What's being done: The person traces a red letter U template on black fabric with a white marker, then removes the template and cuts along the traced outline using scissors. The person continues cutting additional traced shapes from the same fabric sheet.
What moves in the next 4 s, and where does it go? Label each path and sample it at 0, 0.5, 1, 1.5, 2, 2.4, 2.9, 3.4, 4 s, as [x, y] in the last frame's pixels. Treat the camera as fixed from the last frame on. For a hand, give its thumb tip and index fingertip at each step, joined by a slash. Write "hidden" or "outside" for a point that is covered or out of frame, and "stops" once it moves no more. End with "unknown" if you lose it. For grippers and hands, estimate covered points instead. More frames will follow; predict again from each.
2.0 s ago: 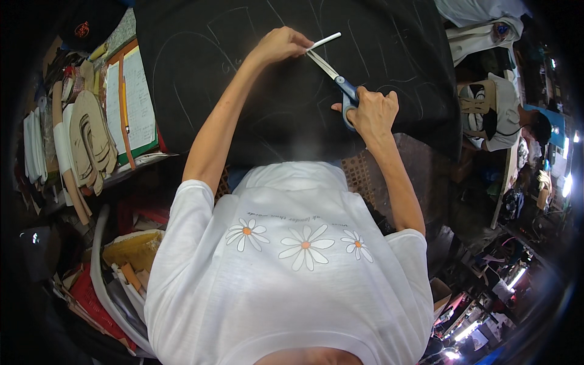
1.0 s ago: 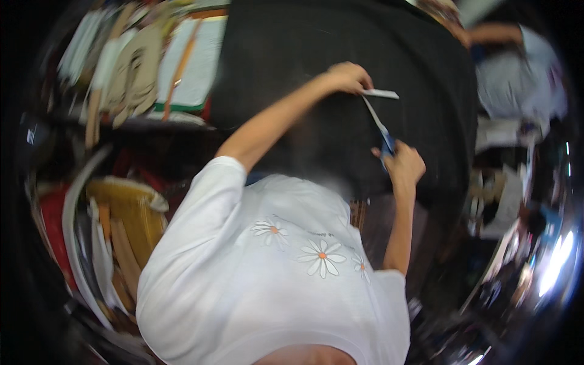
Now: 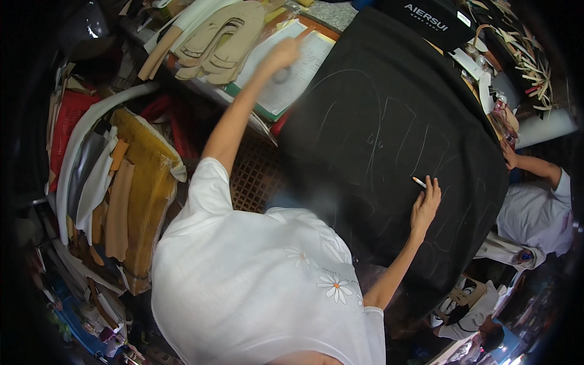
blue-handled scissors: [285, 66] [275, 49] stops
white peel-off marking pencil: [422, 183] [411, 180] [414, 193] [410, 204] [407, 207] [406, 207] [410, 206] stops
left hand: [302, 54]/[300, 44] [373, 97]/[379, 90] [424, 185]/[426, 178] [424, 197]/[422, 192] [420, 199]/[420, 193] [418, 195]/[417, 193] [420, 205]/[421, 195] [421, 195]/[428, 192] [423, 196]/[428, 193]
right hand: [424, 190]/[429, 178] [414, 185]/[410, 174] [412, 196]/[413, 186] [405, 206]/[412, 198] [401, 208]/[407, 201] [401, 208]/[406, 202] [407, 207]/[413, 201] stops

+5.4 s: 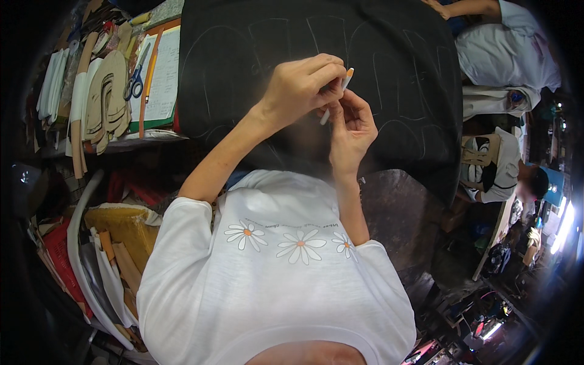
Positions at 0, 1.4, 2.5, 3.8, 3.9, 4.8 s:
left hand: [341, 84]/[340, 76] [330, 84]/[331, 74] [328, 87]/[329, 77] [340, 77]/[336, 69] stops
right hand: [332, 100]/[339, 89] [333, 95]/[339, 87] [335, 98]/[330, 89] [326, 93]/[333, 82] [327, 92]/[335, 81] [345, 87]/[324, 93]

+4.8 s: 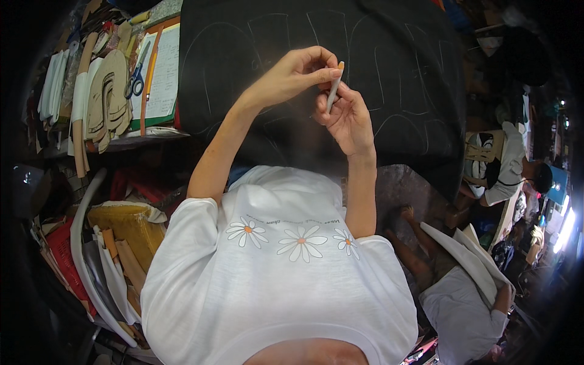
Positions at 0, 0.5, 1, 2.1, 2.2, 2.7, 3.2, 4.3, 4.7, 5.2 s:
white peel-off marking pencil: [334, 89] [343, 87] [348, 87] [358, 97] [356, 94] [363, 97] [373, 100] [372, 97] [377, 102] [259, 75]
orange and white paper wrapper strip: hidden [340, 68] [343, 65] [325, 69] [322, 66] [321, 64] [318, 66] [292, 61] [178, 76] [145, 156]
left hand: [339, 73]/[337, 73] [333, 68]/[335, 72] [330, 67]/[331, 73] [269, 68]/[283, 74] [265, 68]/[279, 74] [245, 68]/[259, 69] [225, 71]/[248, 66] [184, 81]/[196, 77] [151, 88]/[162, 84] [136, 161]/[140, 162]
right hand: [345, 82]/[323, 87] [346, 78]/[333, 79] [352, 73]/[335, 76] [361, 76]/[349, 78] [367, 78]/[352, 75] [376, 77]/[357, 75] [381, 79]/[373, 83] [386, 77]/[370, 72] [386, 77]/[372, 74] [246, 60]/[242, 54]

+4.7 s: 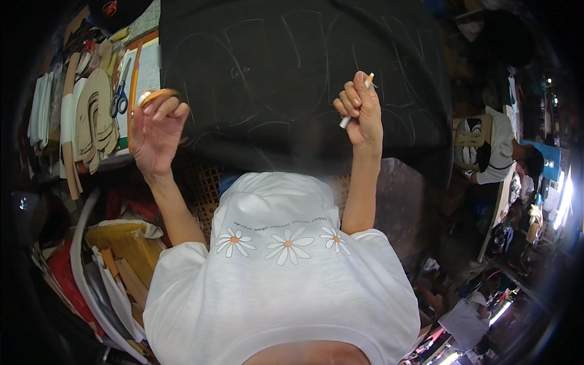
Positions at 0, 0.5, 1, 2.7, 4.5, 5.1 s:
blue-handled scissors: [120, 90] [120, 90] [120, 90] [288, 106] [501, 45] [445, 142]
white peel-off marking pencil: [357, 100] [238, 83] [158, 73] hidden hidden hidden
orange and white paper wrapper strip: [157, 94] [135, 174] hidden hidden hidden hidden
black fabric sheet with traced outlines: [304, 69] [304, 69] [304, 69] [304, 69] [303, 3] [304, 58]
left hand: [132, 109]/[143, 104] [126, 180]/[131, 180] [124, 114]/[124, 109] [281, 113]/[284, 94] unknown
right hand: [364, 74]/[350, 72] [224, 70]/[220, 64] [149, 85]/[159, 59] [282, 144]/[296, 124] [472, 33]/[475, 34] [425, 131]/[423, 132]

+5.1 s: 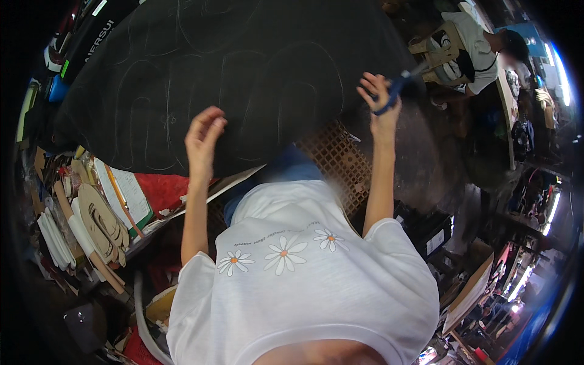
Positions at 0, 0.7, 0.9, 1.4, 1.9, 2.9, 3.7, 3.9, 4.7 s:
blue-handled scissors: [403, 80] [415, 76] [402, 48] [348, 30] [354, 24] [331, 182] [338, 200] [327, 182] [325, 170]
black fabric sheet with traced outlines: [237, 73] [250, 51] [242, 65] [215, 70] [218, 64] [248, 48] [261, 58] [261, 61] [266, 65]
left hand: [220, 122]/[218, 111] [155, 57]/[172, 50] outside [166, 83]/[152, 74] [174, 83]/[158, 74] [293, 154]/[290, 139] [326, 138]/[324, 133] [323, 152]/[319, 144] [317, 163]/[314, 159]
right hand: [379, 79]/[379, 80] [394, 69]/[407, 71] [375, 53]/[393, 51] [341, 46]/[365, 39] [355, 46]/[364, 37] [338, 180]/[329, 195] [338, 209]/[321, 231] [315, 193]/[302, 206] [313, 178]/[308, 195]

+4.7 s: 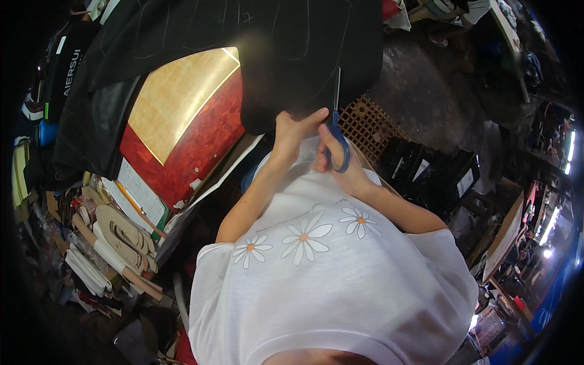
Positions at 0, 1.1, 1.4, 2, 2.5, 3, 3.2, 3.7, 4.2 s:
blue-handled scissors: [335, 117] [345, 73] [345, 74] [354, 54] [358, 52] [360, 68] [372, 63] [379, 51] [379, 55]
black fabric sheet with traced outlines: [245, 29] [245, 30] [246, 30] [249, 34] [249, 36] [237, 44] [235, 50] [237, 51] [237, 46]
left hand: [325, 111]/[321, 108] [319, 117]/[317, 112] [318, 121]/[317, 115] [315, 134]/[313, 126] [311, 142]/[308, 132] [287, 161]/[284, 154] [280, 170]/[277, 164] [283, 174]/[280, 171] [261, 185]/[252, 190]
right hand: [324, 127]/[323, 148] [338, 78]/[323, 92] [337, 79]/[327, 96] [347, 54]/[334, 70] [348, 55]/[343, 67] [363, 75]/[356, 95] [379, 74]/[378, 92] [393, 66]/[406, 73] [390, 71]/[402, 76]

